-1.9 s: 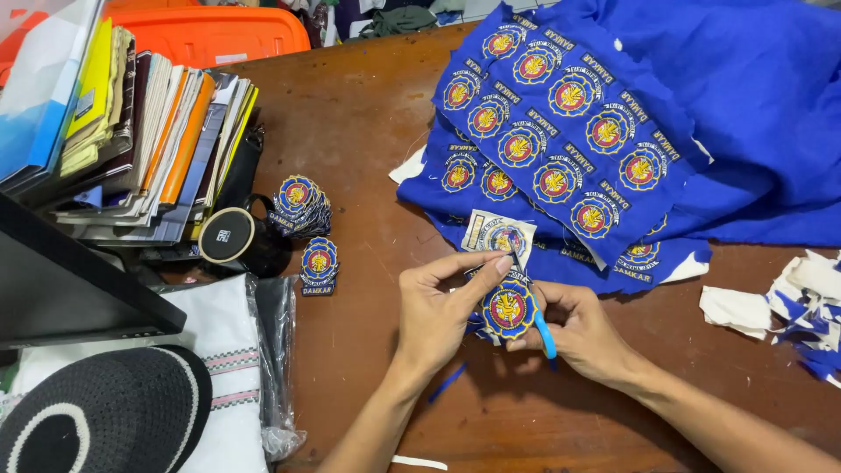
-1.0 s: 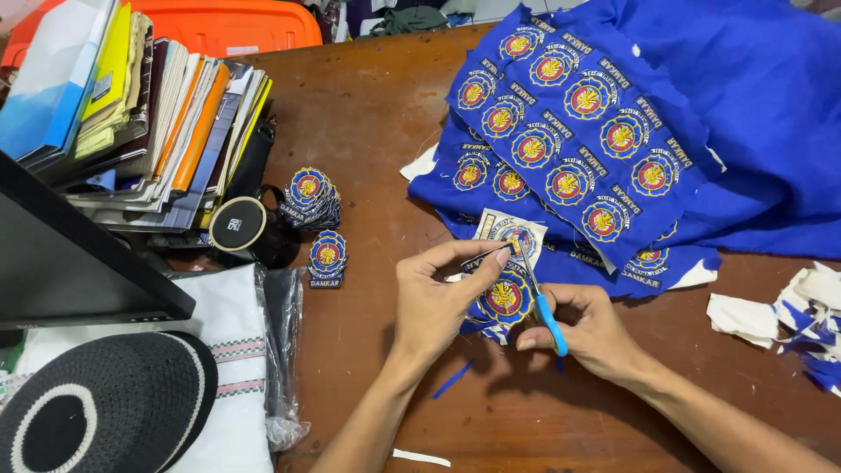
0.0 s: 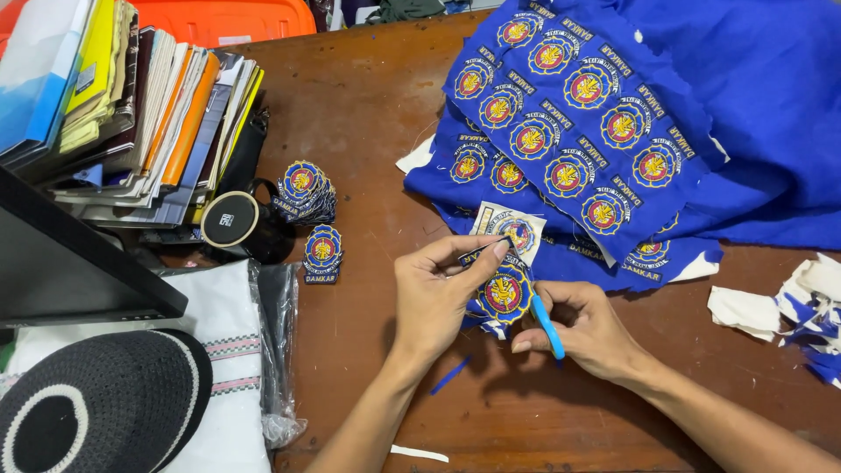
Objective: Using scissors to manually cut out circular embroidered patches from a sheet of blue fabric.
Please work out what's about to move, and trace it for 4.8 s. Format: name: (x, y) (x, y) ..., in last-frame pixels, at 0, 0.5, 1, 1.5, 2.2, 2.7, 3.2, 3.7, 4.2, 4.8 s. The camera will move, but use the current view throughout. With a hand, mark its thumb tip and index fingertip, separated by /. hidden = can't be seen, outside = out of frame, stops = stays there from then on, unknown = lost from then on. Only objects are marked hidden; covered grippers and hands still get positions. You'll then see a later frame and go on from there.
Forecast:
blue-handled scissors: (536, 301) (535, 297) (534, 299) (534, 298) (548, 271) (563, 261) (545, 273) (537, 288) (561, 261) (529, 291)
round embroidered DAMKAR patch: (503, 289) (502, 288) (500, 288) (499, 287) (493, 275) (480, 275) (462, 266) (451, 262) (448, 253) (444, 249)
left hand: (506, 249)/(496, 239) (504, 247)/(495, 235) (503, 248)/(495, 236) (501, 247)/(492, 237) (480, 235)/(479, 219) (477, 249)/(479, 217) (463, 246)/(463, 213) (452, 252)/(446, 212) (449, 245)/(444, 223) (452, 239)/(453, 218)
right hand: (507, 342)/(547, 337) (506, 344)/(545, 345) (506, 343)/(543, 339) (505, 344)/(542, 346) (522, 308)/(551, 312) (533, 294)/(569, 291) (519, 321)/(554, 319) (524, 339)/(569, 322) (533, 302)/(581, 294) (510, 331)/(559, 329)

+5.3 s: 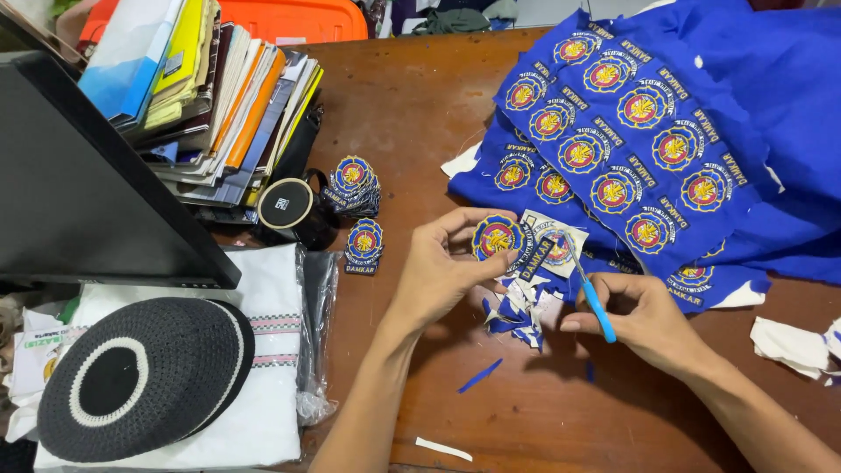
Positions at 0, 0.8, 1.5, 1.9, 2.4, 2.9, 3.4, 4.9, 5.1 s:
blue-handled scissors: (587, 285) (606, 335) (581, 372) (577, 372) (574, 368) (570, 358) stops
round embroidered DAMKAR patch: (506, 244) (519, 280) (526, 316) (526, 320) (526, 316) (535, 305) stops
left hand: (519, 257)/(515, 221) (515, 283)/(512, 282) (518, 316)/(519, 304) (523, 317)/(521, 309) (517, 316)/(526, 304) (525, 305)/(532, 285) stops
right hand: (563, 326)/(610, 324) (614, 392)/(652, 359) (596, 433)/(633, 383) (588, 433)/(628, 384) (587, 430)/(625, 385) (580, 417)/(607, 385) (584, 422)/(614, 382) (578, 414)/(614, 381) (577, 412)/(613, 382)

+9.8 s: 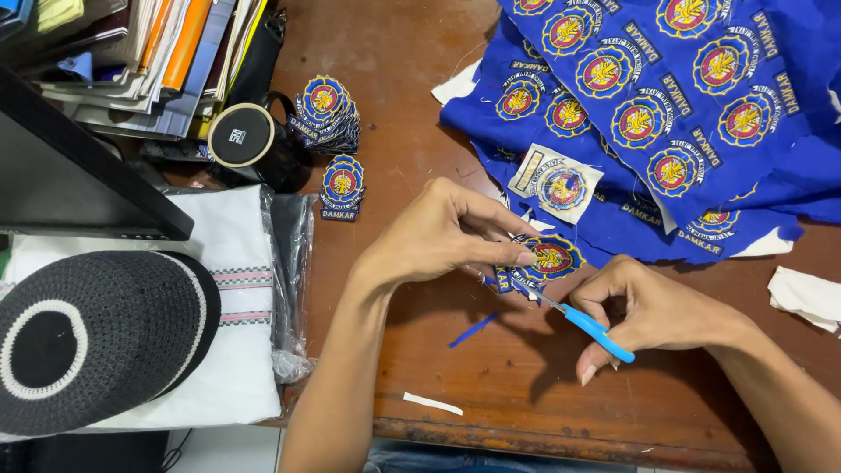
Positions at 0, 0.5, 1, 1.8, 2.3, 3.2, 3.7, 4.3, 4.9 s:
blue-handled scissors: (570, 313) (572, 311) (576, 311) (572, 313) (575, 310) (571, 294) (571, 290) (569, 292) (584, 268)
round embroidered DAMKAR patch: (540, 261) (541, 261) (542, 255) (543, 263) (544, 254) (543, 219) (547, 218) (548, 211) (535, 190)
left hand: (530, 259)/(539, 237) (532, 260)/(538, 239) (529, 251)/(539, 231) (533, 260)/(542, 240) (533, 253)/(540, 233) (533, 222)/(538, 198) (532, 221)/(538, 199) (532, 215)/(534, 192) (523, 203)/(516, 180)
right hand: (574, 379)/(625, 331) (574, 375)/(633, 324) (579, 377)/(626, 332) (573, 377)/(630, 330) (580, 376)/(626, 333) (563, 353)/(614, 321) (563, 350)/(613, 323) (564, 351)/(613, 324) (563, 311)/(615, 300)

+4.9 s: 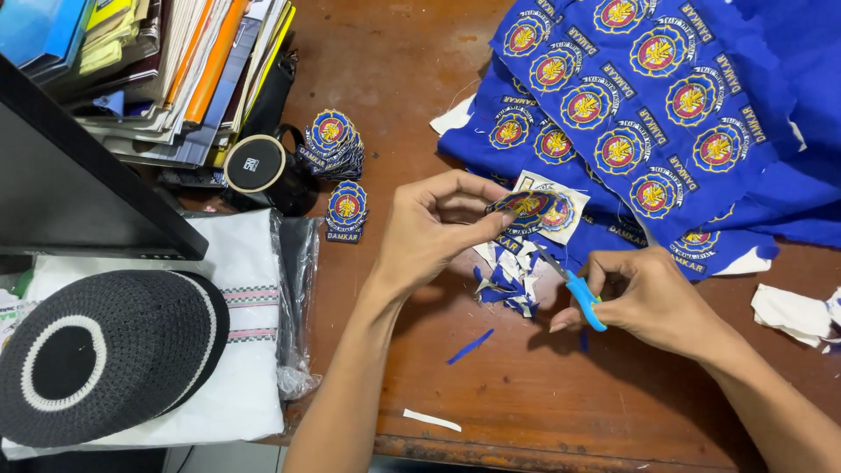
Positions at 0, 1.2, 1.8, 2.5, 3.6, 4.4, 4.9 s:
blue-handled scissors: (574, 284) (586, 289) (582, 290) (581, 311) (572, 312) stops
round embroidered DAMKAR patch: (523, 210) (528, 210) (536, 222) (545, 252) stops
left hand: (513, 222)/(506, 202) (506, 244)/(523, 204) (506, 250)/(537, 216) (510, 255)/(533, 245) stops
right hand: (555, 325)/(604, 314) (587, 345)/(629, 315) (583, 346)/(629, 317) (590, 366)/(629, 337) (583, 367)/(621, 345) (581, 372)/(623, 340) (581, 370)/(623, 338)

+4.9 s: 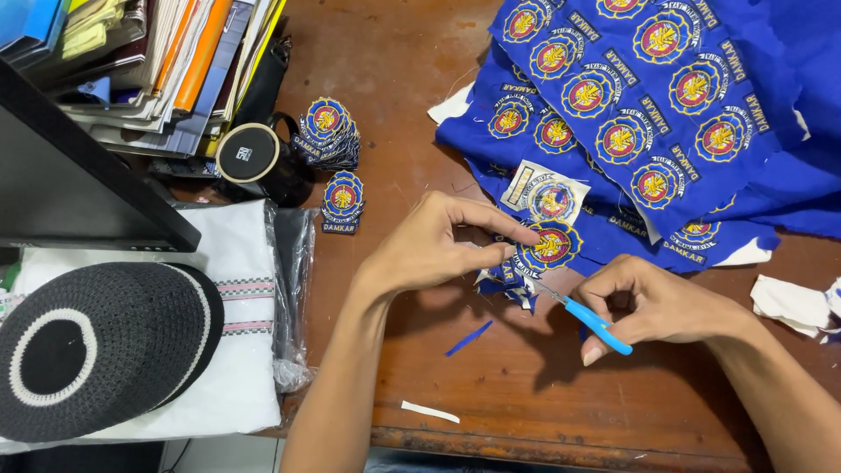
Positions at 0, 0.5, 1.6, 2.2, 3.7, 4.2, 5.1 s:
blue-handled scissors: (570, 305) (571, 305) (573, 286) stops
round embroidered DAMKAR patch: (543, 248) (543, 247) (546, 207) (544, 201) stops
left hand: (511, 253)/(533, 241) (509, 251)/(534, 239) (516, 237)/(531, 205) (513, 232)/(528, 200) (516, 239)/(528, 198) stops
right hand: (581, 362)/(623, 330) (579, 359)/(623, 333) (572, 339)/(624, 308) (574, 337)/(617, 316) (576, 338)/(614, 320) (575, 336)/(616, 321) (569, 332)/(610, 319)

